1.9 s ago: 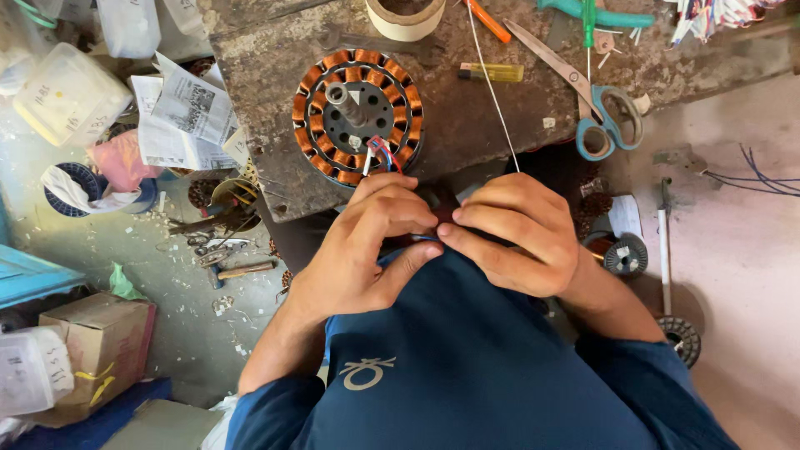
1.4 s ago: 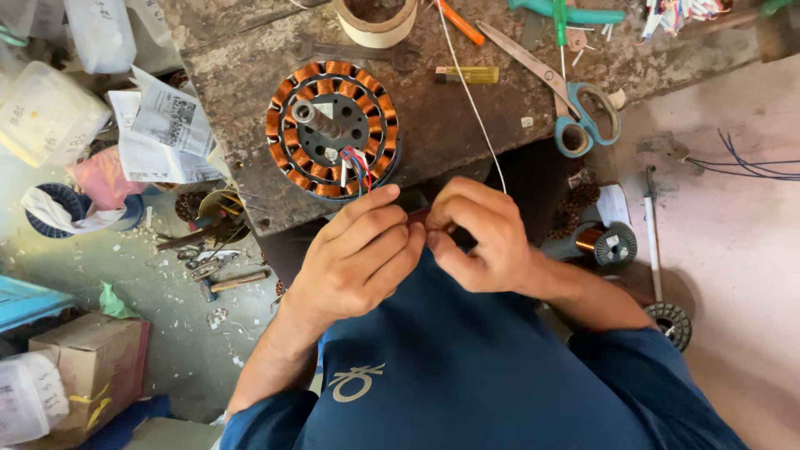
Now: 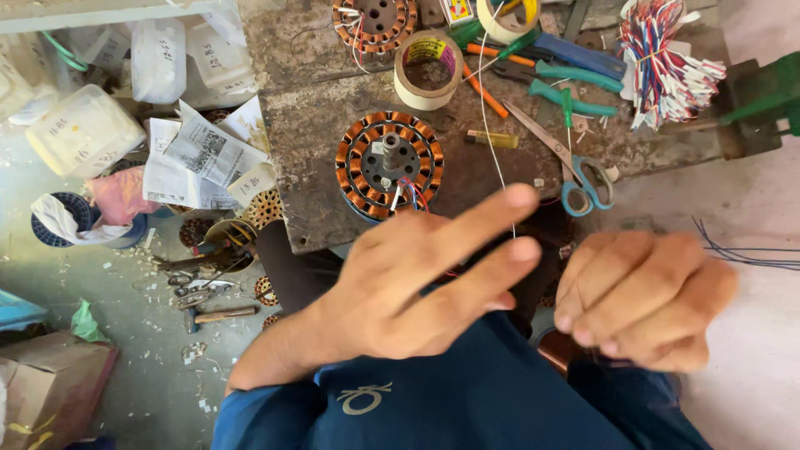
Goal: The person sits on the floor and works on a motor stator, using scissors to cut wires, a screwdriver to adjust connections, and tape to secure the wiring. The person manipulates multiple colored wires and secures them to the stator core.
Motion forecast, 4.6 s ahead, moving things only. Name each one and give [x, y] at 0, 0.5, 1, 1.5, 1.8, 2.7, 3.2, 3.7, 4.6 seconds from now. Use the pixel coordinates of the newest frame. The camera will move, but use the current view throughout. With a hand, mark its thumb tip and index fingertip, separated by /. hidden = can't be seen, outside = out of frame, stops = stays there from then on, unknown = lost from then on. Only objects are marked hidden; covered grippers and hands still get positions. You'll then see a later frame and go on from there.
thin copper wire strand: [550, 306] [527, 306] [475, 296] [511, 259] [531, 238] [478, 250] [471, 264] [470, 237] [450, 239]
left hand: [486, 282]/[495, 257] [437, 320]/[451, 297] [460, 316]/[475, 298] [226, 224]/[216, 229] [412, 293]/[389, 248] [425, 277]/[421, 271] [408, 271]/[410, 257] [432, 272]/[410, 244] [427, 249]/[422, 238]
right hand: [640, 336]/[621, 340] [674, 323]/[667, 323] [486, 306]/[486, 281] [680, 259]/[677, 248] [594, 243]/[605, 233] [525, 248]/[527, 226] [512, 260]/[518, 249] [505, 229]/[521, 219] [471, 248]/[478, 242]

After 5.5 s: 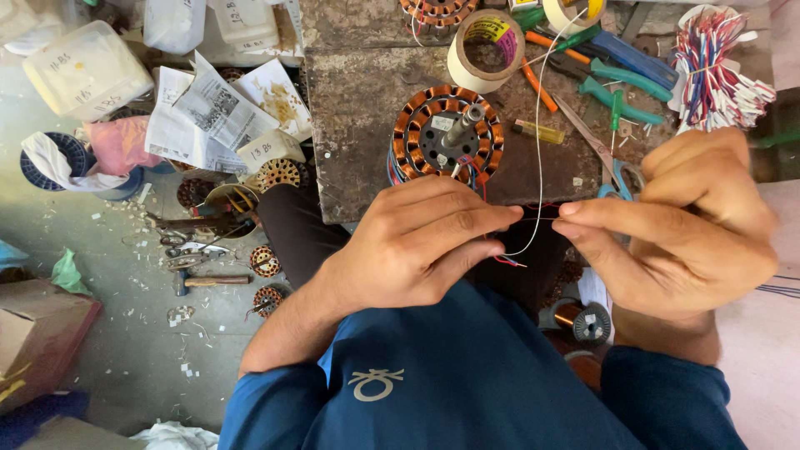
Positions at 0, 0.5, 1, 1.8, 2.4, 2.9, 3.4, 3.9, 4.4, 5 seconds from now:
thin copper wire strand: [540, 212] [527, 210] [534, 196] [579, 94] hidden hidden hidden [531, 129] [532, 127] [517, 139]
left hand: [504, 255]/[518, 212] [479, 241]/[514, 208] [461, 226]/[461, 190] [477, 212]/[417, 119] [472, 209]/[416, 123] [470, 209]/[419, 123] [464, 212]/[420, 117] [462, 214]/[421, 121] [458, 214]/[420, 120] [455, 216]/[420, 123]
right hand: [548, 233]/[578, 201] [541, 219]/[547, 200] [603, 204]/[628, 175] [659, 121]/[649, 92] [642, 135]/[612, 89] [655, 142]/[636, 97] [676, 155]/[650, 119] [614, 156]/[560, 143] [601, 145]/[565, 129] [570, 167]/[551, 152]

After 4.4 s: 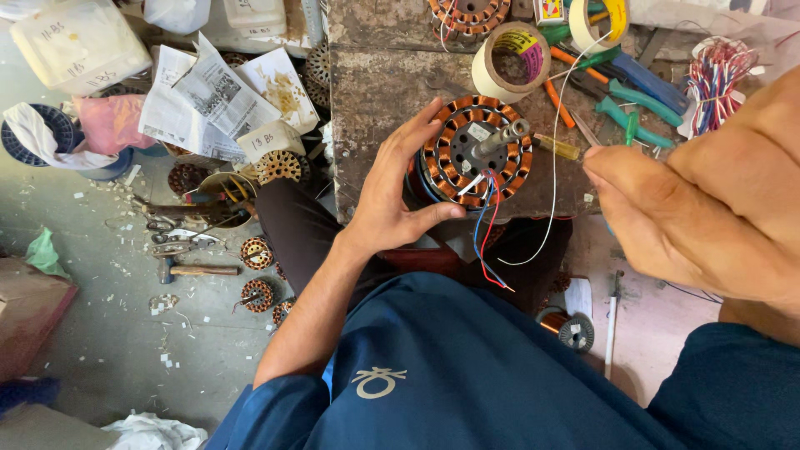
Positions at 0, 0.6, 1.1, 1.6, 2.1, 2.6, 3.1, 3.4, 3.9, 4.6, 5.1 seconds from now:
thin copper wire strand: [560, 141] [545, 152] [533, 133] [527, 124] [531, 131] [538, 134] [532, 133] [529, 132] hidden hidden hidden
left hand: [465, 220]/[437, 123] [462, 222]/[435, 126] [467, 218]/[433, 124] [474, 215]/[430, 131] [494, 180]/[481, 119] [528, 138]/[528, 127] [529, 139]/[525, 130] [527, 141]/[526, 134] [526, 141]/[523, 132] [520, 142]/[531, 130] [530, 140]/[532, 128]
right hand: [625, 164]/[597, 147] [593, 183]/[581, 167] [561, 129]/[568, 115] [550, 130]/[556, 113] [575, 141]/[550, 123] [562, 129]/[552, 128] [563, 139]/[551, 124] [548, 134]/[551, 122] [557, 147]/[544, 134] [548, 134]/[551, 128] [555, 143]/[563, 131]

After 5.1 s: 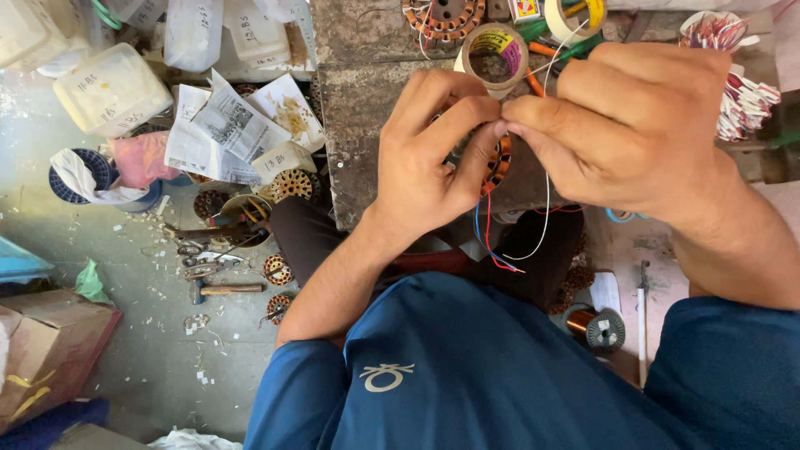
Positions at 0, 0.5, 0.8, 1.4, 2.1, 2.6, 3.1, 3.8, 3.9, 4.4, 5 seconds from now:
thin copper wire strand: hidden hidden hidden hidden hidden [578, 157] [558, 159] [576, 159] [575, 160] hidden hidden
left hand: [499, 127]/[495, 114] [499, 134]/[496, 115] [494, 128]/[494, 113] [498, 127]/[488, 127] [442, 103]/[442, 97] [501, 191]/[488, 147] [499, 190]/[491, 164] [487, 177]/[478, 132] [479, 164]/[479, 126] [427, 134]/[439, 107] [388, 120]/[383, 106]
right hand: [523, 126]/[525, 113] [523, 132]/[516, 117] [521, 117]/[531, 122] [518, 121]/[525, 122] [616, 159]/[605, 131] [658, 166]/[665, 152] [647, 156]/[651, 141] [643, 162]/[643, 136] [642, 165]/[640, 137] [630, 178]/[611, 146] [583, 130]/[539, 123]

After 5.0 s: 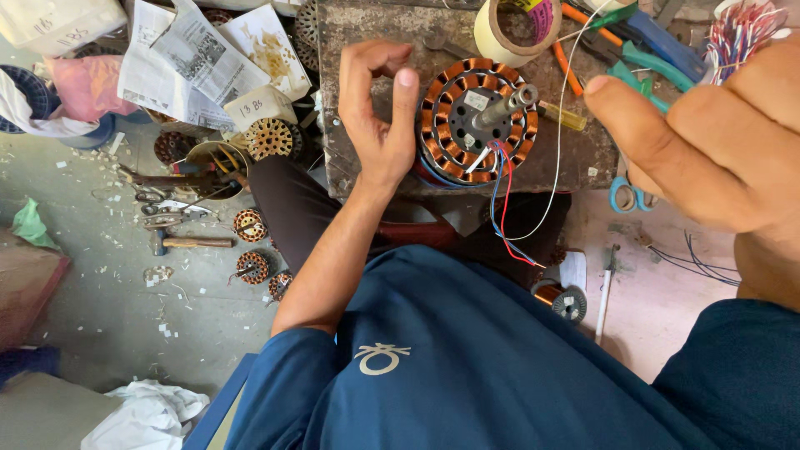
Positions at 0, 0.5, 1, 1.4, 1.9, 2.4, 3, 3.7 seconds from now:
left hand: [412, 70]/[406, 52] [414, 79]/[405, 56] [415, 81]/[408, 58] [483, 97]/[478, 56] [556, 81]/[566, 64] [537, 90]/[539, 46] [540, 74]/[538, 51] [474, 217]/[510, 205]
right hand: [650, 113]/[606, 99] [591, 88]/[564, 78] [594, 98]/[545, 73] [595, 134]/[589, 142] [481, 137]/[501, 117] [503, 147]/[514, 134] [534, 168]/[498, 130] [571, 144]/[574, 140]

